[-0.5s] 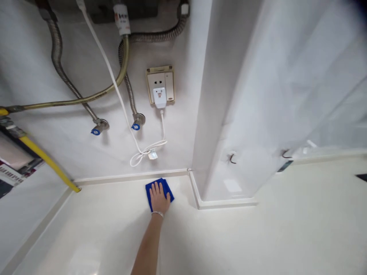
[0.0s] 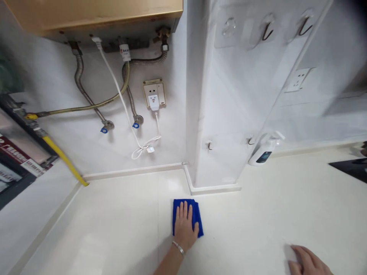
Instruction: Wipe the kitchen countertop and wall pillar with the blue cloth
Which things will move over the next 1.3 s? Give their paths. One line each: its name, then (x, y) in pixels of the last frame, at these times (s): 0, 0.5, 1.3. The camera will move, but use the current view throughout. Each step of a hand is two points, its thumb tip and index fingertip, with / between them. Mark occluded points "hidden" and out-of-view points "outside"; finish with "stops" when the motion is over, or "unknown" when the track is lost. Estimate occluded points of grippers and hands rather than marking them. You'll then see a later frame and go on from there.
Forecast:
blue cloth: (187, 218) (169, 260) (209, 241)
left hand: (195, 224)/(192, 206) (175, 270)/(175, 245) (188, 227)/(186, 215)

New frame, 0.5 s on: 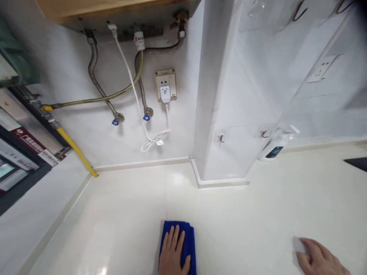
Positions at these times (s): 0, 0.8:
blue cloth: (178, 246) (217, 230)
left hand: (184, 255)/(184, 233) (196, 216)/(194, 206)

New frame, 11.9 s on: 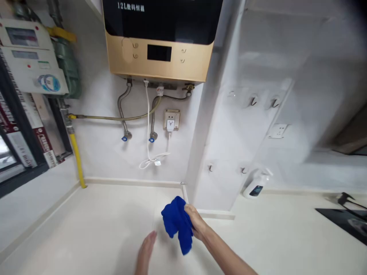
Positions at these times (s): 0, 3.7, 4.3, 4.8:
blue cloth: (178, 222) (194, 204) (230, 263) outside
left hand: (151, 237)/(155, 234) (191, 202)/(190, 200) (221, 252)/(219, 249) (220, 267)/(215, 271)
right hand: (180, 202)/(175, 209) outside outside (268, 271)/(258, 272)

